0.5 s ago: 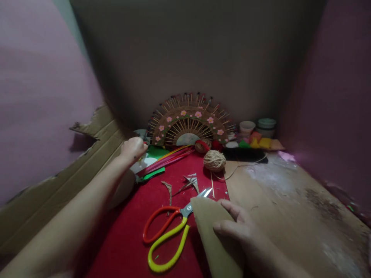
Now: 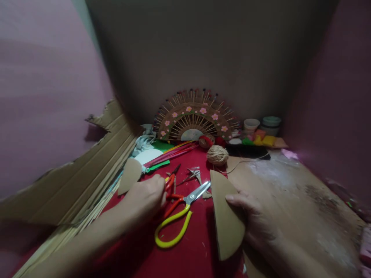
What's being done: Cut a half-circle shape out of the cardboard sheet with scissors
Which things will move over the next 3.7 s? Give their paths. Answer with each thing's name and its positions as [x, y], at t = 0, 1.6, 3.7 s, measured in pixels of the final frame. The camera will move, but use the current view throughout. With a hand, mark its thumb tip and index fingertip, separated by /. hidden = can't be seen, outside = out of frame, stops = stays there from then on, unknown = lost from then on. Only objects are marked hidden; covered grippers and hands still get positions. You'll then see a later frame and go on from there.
large half-circle cardboard piece: [226, 216] [227, 226] [223, 225]
red-handled scissors with dark blades: [170, 182] [189, 237] [192, 234]
left hand: [163, 193]/[160, 198] [183, 264]/[191, 230] [182, 251]/[191, 224]
right hand: [227, 198]/[217, 182] [235, 202]/[232, 191] [226, 209]/[225, 190]

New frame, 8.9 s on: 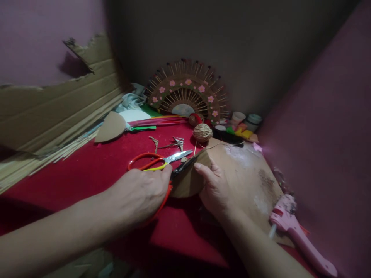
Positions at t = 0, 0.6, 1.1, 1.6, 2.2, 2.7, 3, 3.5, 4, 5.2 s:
large half-circle cardboard piece: [189, 180] [186, 179] [188, 177] [187, 177] [187, 177] [188, 179] [188, 181] [184, 186] [183, 180] [194, 166]
red-handled scissors with dark blades: [171, 179] [168, 177] [165, 177] [166, 176] [167, 174] [168, 175] [169, 176] [172, 174] [162, 155] [169, 172]
left hand: [154, 185]/[167, 172] [154, 182]/[165, 174] [149, 180]/[162, 170] unknown
right hand: [195, 164]/[196, 157] [195, 164]/[193, 157] [196, 161]/[194, 159] [195, 163]/[193, 161] [194, 163]/[193, 159] [194, 165]/[192, 160] [194, 165]/[192, 160] [189, 170]/[186, 165] [195, 162]/[191, 159] [197, 163]/[200, 146]

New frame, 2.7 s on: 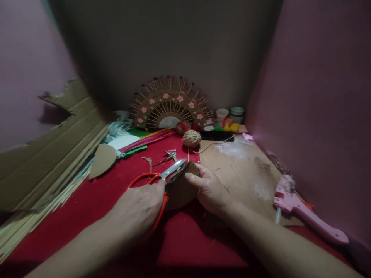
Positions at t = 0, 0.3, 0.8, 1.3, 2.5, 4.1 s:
large half-circle cardboard piece: [182, 190] [183, 192] [181, 198] [178, 192] [186, 175] [185, 181]
red-handled scissors with dark blades: [166, 191] [167, 191] [170, 189] [156, 173] [167, 188] [168, 184]
right hand: [184, 175]/[182, 170] [185, 175]/[182, 170] [181, 181]/[178, 177] [185, 172]/[182, 169] [187, 172]/[188, 154] [185, 177]/[184, 160]

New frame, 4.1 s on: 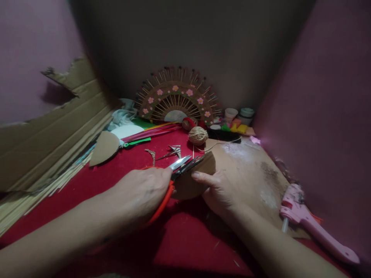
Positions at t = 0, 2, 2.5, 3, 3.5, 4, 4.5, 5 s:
large half-circle cardboard piece: [192, 180] [191, 172] [193, 164] [184, 176] [192, 185] [201, 161] [202, 173] [199, 185]
red-handled scissors with dark blades: [172, 180] [155, 173] [154, 147] [159, 147] [163, 147] [160, 146] [164, 154] [164, 153]
left hand: [166, 192]/[168, 186] [165, 179]/[164, 164] [175, 152]/[169, 140] unknown
right hand: [193, 175]/[192, 157] [201, 162]/[197, 157] [196, 166]/[194, 155] [189, 171]/[172, 179] [191, 183]/[173, 191] [204, 158]/[208, 159] [199, 170]/[204, 167] [203, 172]/[197, 167]

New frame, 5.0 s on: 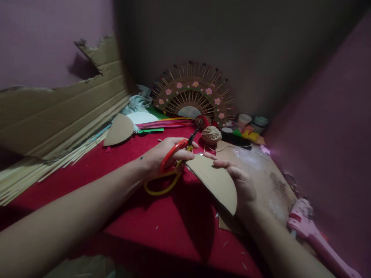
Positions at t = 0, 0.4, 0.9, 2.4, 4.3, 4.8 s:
large half-circle cardboard piece: [217, 181] [206, 199] [211, 163] [218, 162] [217, 165] [216, 165]
red-handled scissors with dark blades: [184, 145] [190, 154] [195, 158] [190, 167] [195, 165] [197, 164]
left hand: [198, 157]/[201, 146] [207, 162]/[204, 155] [201, 167]/[202, 150] [181, 176]/[190, 151] [182, 179]/[190, 158] [184, 179]/[192, 153]
right hand: [222, 170]/[217, 164] [205, 179]/[205, 164] [219, 159]/[218, 152] [238, 149]/[231, 149] [231, 152]/[228, 152] [230, 152]/[225, 151]

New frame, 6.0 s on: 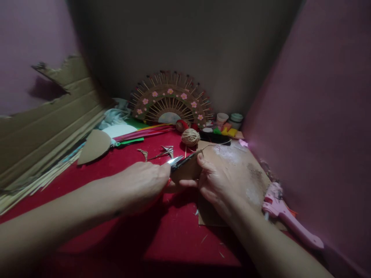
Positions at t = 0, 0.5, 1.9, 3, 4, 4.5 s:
left hand: [169, 187]/[164, 179] [173, 189]/[168, 179] [164, 180]/[159, 179] [166, 178]/[161, 177] unknown
right hand: [198, 154]/[191, 155] [193, 157]/[187, 159] [193, 159]/[188, 157] [191, 160]/[184, 158] [200, 153]/[196, 152] [197, 156]/[192, 155]

